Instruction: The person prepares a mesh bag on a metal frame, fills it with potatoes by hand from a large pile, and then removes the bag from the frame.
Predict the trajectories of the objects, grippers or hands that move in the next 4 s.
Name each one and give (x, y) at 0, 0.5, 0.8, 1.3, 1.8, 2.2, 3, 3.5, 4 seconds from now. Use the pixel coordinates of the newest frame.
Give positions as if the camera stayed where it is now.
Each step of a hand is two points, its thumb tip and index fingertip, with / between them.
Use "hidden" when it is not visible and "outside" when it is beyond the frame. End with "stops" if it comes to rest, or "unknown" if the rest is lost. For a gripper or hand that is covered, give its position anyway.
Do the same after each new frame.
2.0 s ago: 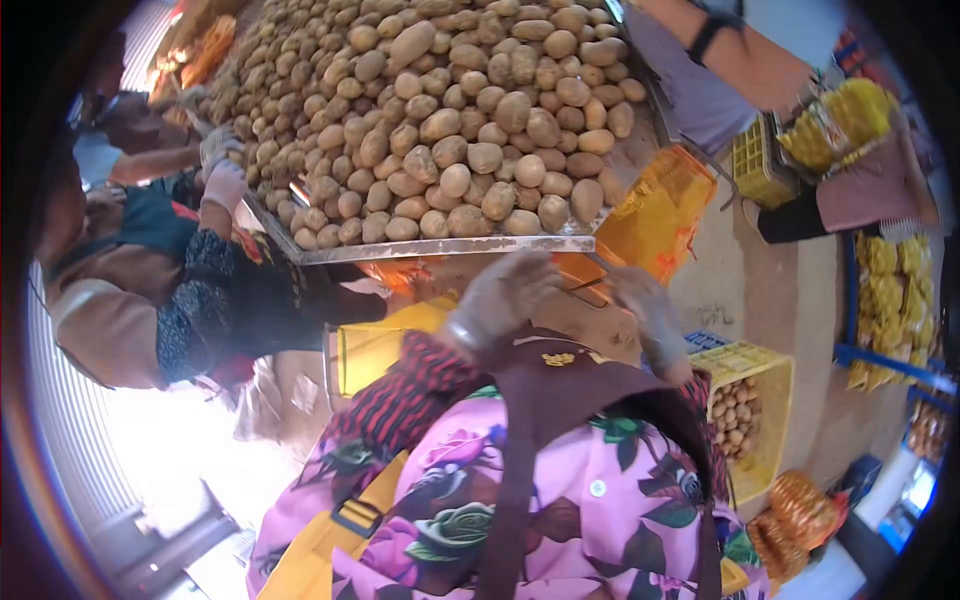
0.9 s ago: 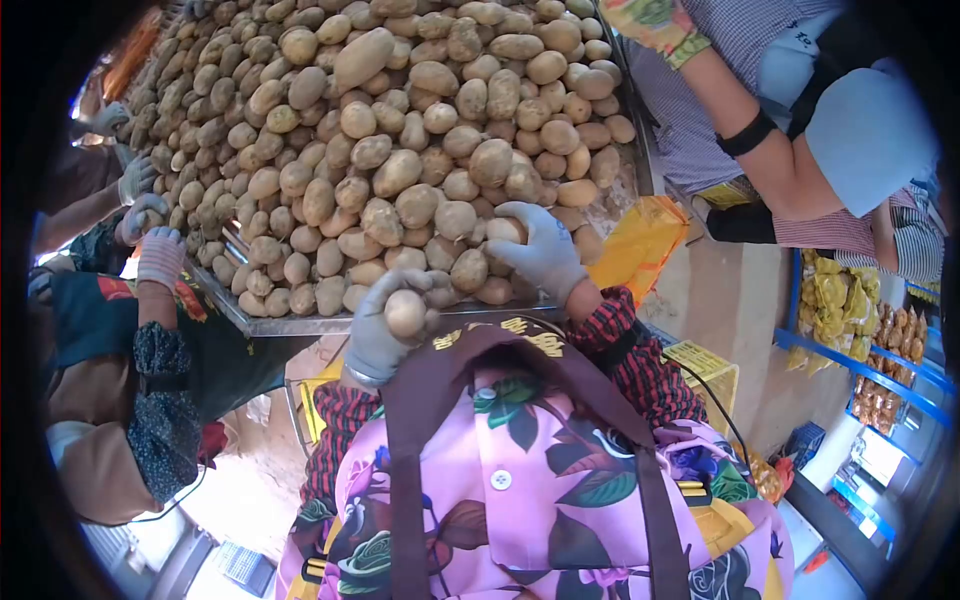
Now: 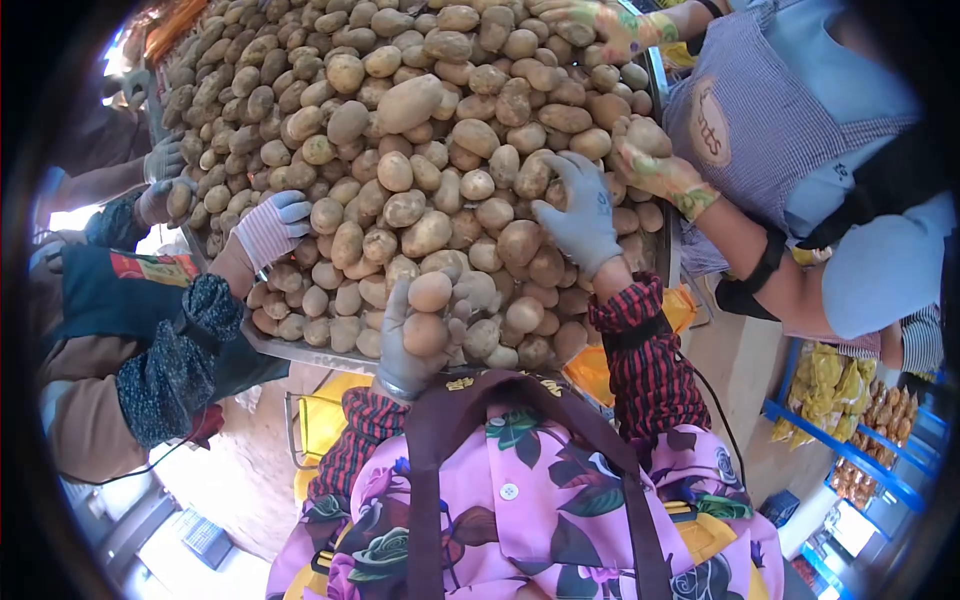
handful of small potatoes: (427, 312) (397, 306) (382, 309) (366, 328) (409, 310) (486, 302) (734, 466) hidden hidden
left hand: (397, 281)/(448, 272) (364, 277)/(410, 254) (340, 287)/(384, 260) (324, 306)/(362, 277) (385, 304)/(412, 273) (507, 336)/(497, 264) (726, 460)/(721, 463) (479, 291)/(500, 297) (341, 272)/(362, 267)
right hand: (538, 201)/(544, 157) (496, 186)/(513, 146) (426, 196)/(422, 155) (383, 277)/(373, 234) (402, 299)/(410, 253) (486, 287)/(491, 259) (726, 477)/(722, 457) (597, 288)/(591, 278) (410, 220)/(407, 196)

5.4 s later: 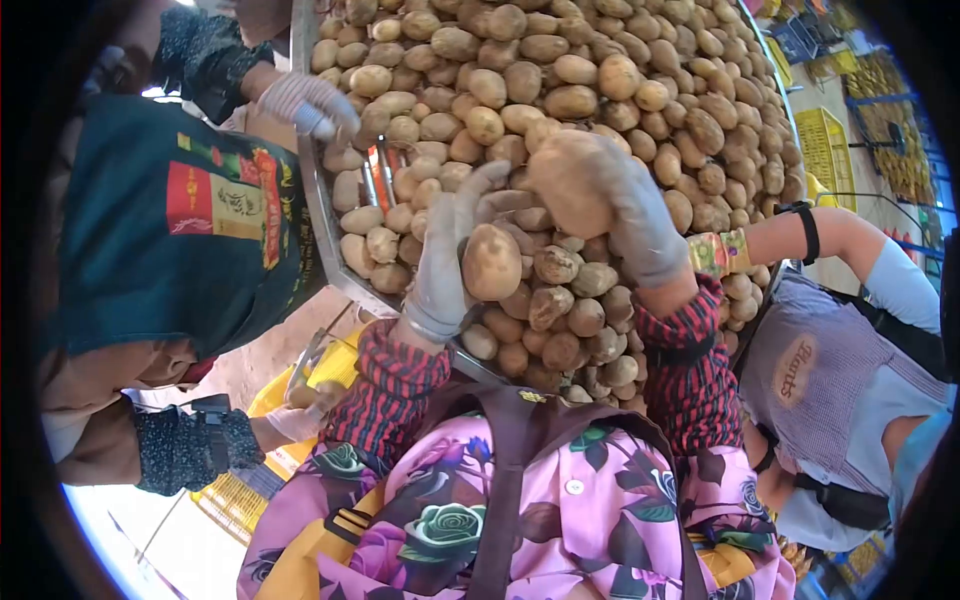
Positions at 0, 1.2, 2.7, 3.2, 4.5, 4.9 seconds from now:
handful of large potatoes: (492, 262) (469, 372) (427, 368) (389, 385) hidden hidden
handful of large potatoes: hidden hidden hidden hidden (557, 163) (508, 282)
left hand: (433, 197)/(499, 172) (418, 352)/(475, 329) (383, 373)/(416, 334) (373, 405)/(389, 379) (561, 185)/(561, 143) (481, 261)/(524, 239)
right hand: (593, 162)/(554, 151) (559, 295)/(558, 265) (465, 363)/(448, 336) (551, 364)/(547, 343) (614, 214)/(624, 180) (660, 187)/(623, 177)

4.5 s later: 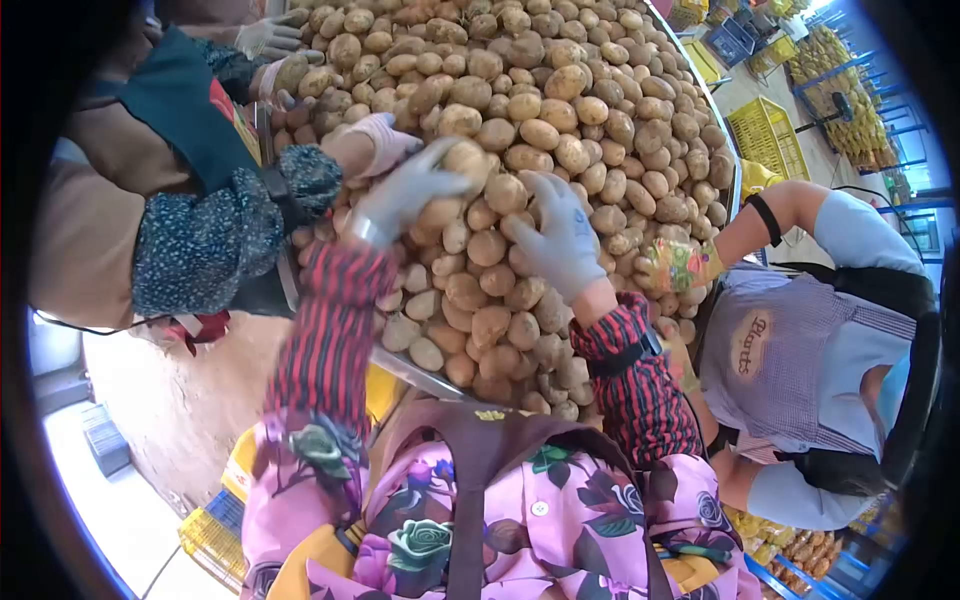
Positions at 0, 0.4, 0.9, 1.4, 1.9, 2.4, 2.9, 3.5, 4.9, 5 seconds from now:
handful of large potatoes: (458, 172) (409, 296) (413, 317) (324, 410) hidden hidden hidden hidden hidden hidden
handful of small potatoes: hidden hidden hidden hidden hidden hidden hidden (497, 283) (483, 395) (470, 395)
left hand: (459, 191)/(465, 156) (380, 273)/(427, 253) (377, 285)/(436, 271) (297, 414)/(313, 385) (399, 356)/(409, 340) (523, 236)/(531, 201) (475, 228)/(489, 196) (500, 252)/(508, 247) (483, 373)/(499, 361) (466, 370)/(490, 368)
right hand: (517, 217)/(524, 180) (562, 179)/(520, 175) (536, 277)/(520, 237) (424, 373)/(418, 347) (563, 257)/(580, 233) (588, 274)/(594, 255) (552, 218)/(565, 188) (576, 212)/(587, 196) (535, 387)/(533, 376) (541, 393)/(542, 380)

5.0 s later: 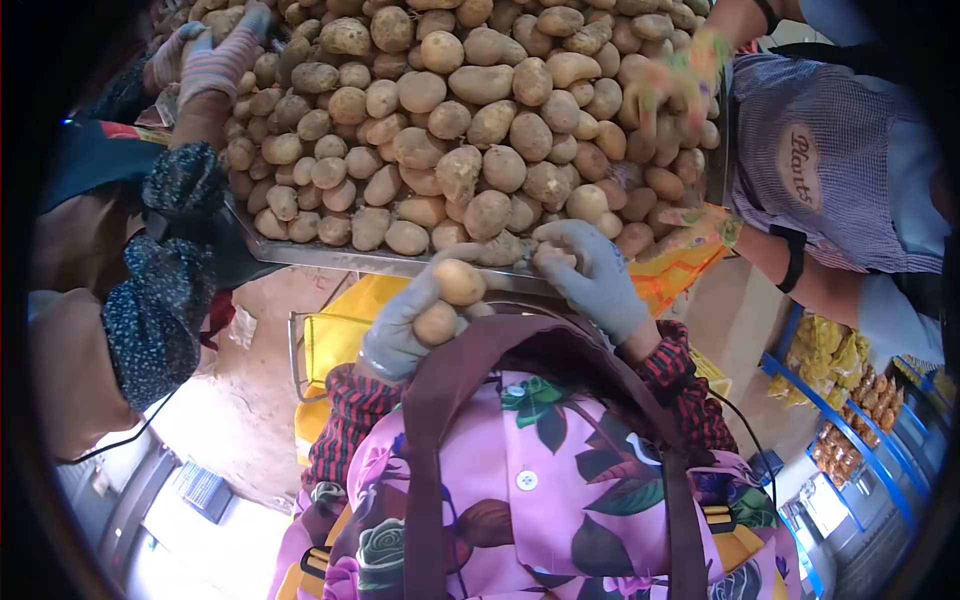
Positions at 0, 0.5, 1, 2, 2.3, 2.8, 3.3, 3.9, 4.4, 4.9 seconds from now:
handful of small potatoes: (449, 300) (377, 293) (432, 287) (443, 271) (419, 270) (437, 266) (412, 260) (556, 339) (690, 457) hidden
left hand: (430, 276)/(471, 250) (345, 271)/(388, 249) (396, 260)/(446, 246) (397, 246)/(444, 232) (369, 251)/(417, 235) (389, 229)/(450, 222) (372, 233)/(422, 222) (548, 305)/(578, 315) (685, 452)/(680, 450) (517, 351)/(525, 333)
right hand: (545, 266)/(546, 244) (565, 277)/(565, 253) (580, 231)/(594, 205) (522, 272)/(534, 229) (511, 238)/(531, 204) (508, 253)/(514, 224) (496, 237)/(509, 222) (597, 333)/(590, 310) (683, 466)/(684, 458) (613, 369)/(610, 358)

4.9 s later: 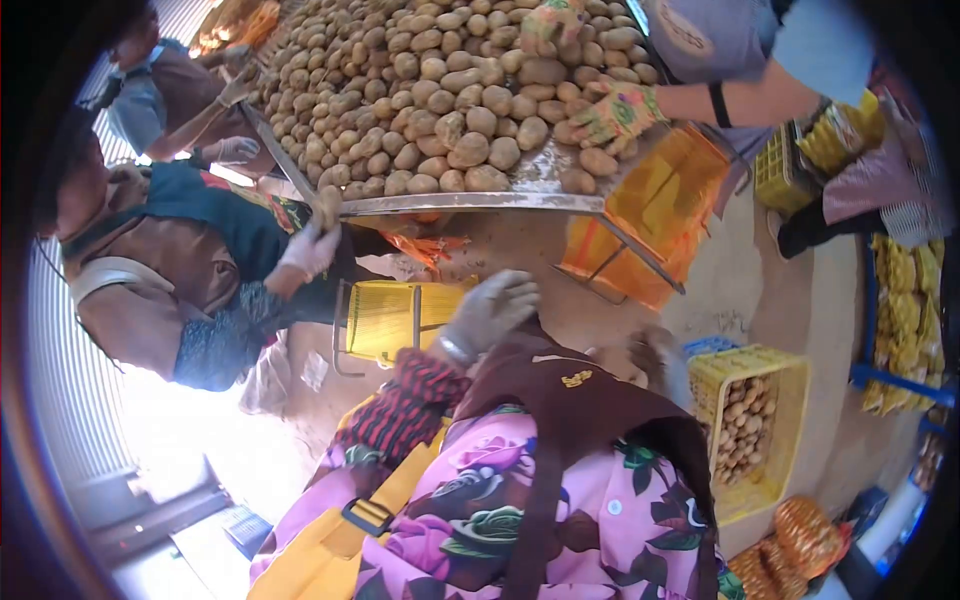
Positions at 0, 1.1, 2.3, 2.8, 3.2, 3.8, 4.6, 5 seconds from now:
handful of small potatoes: hidden hidden hidden (373, 146) (351, 147) (342, 135) (332, 159) (326, 170)
left hand: (516, 287)/(527, 277) (436, 150)/(422, 134) (402, 125)/(401, 118) (354, 128)/(385, 116) (331, 141)/(355, 120) (322, 142)/(337, 114) (310, 173)/(327, 140) (299, 183)/(318, 152)
right hand: (650, 342)/(645, 333) (532, 115)/(540, 106) (428, 78)/(430, 66) (401, 77)/(401, 61) (373, 71)/(376, 61) (363, 90)/(345, 80) (329, 101)/(333, 88) (328, 134)/(321, 122)

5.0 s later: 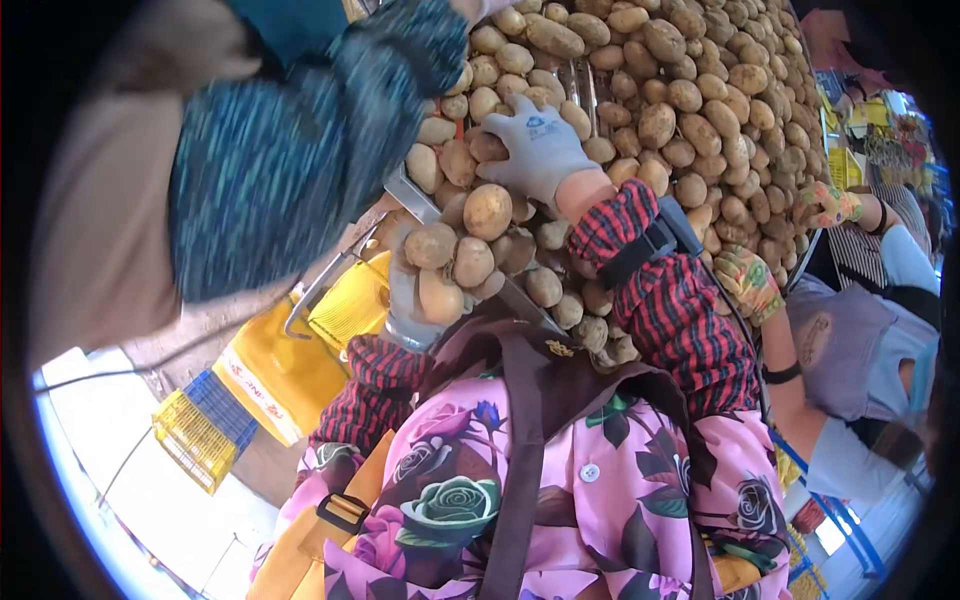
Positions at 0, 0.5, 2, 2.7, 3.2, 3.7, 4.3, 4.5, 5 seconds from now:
handful of small potatoes: (458, 255) (494, 271) hidden hidden hidden hidden hidden hidden hidden
handful of small potatoes: hidden hidden hidden hidden (532, 120) (509, 77) (428, 73) (422, 76) (413, 55)
left hand: (402, 221)/(460, 196) (443, 221)/(515, 220) (478, 214)/(502, 229) (517, 99)/(549, 114) (555, 80)/(580, 99) (495, 37)/(551, 67) (394, 38)/(457, 35) (381, 49)/(441, 44) (397, 30)/(440, 32)
right hand: (488, 169)/(490, 126) (644, 271)/(632, 239) (554, 243)/(570, 221) (606, 131)/(614, 102) (627, 102)/(639, 97) (630, 55)/(645, 42) (504, 12)/outside (472, 34)/(469, 13) outside

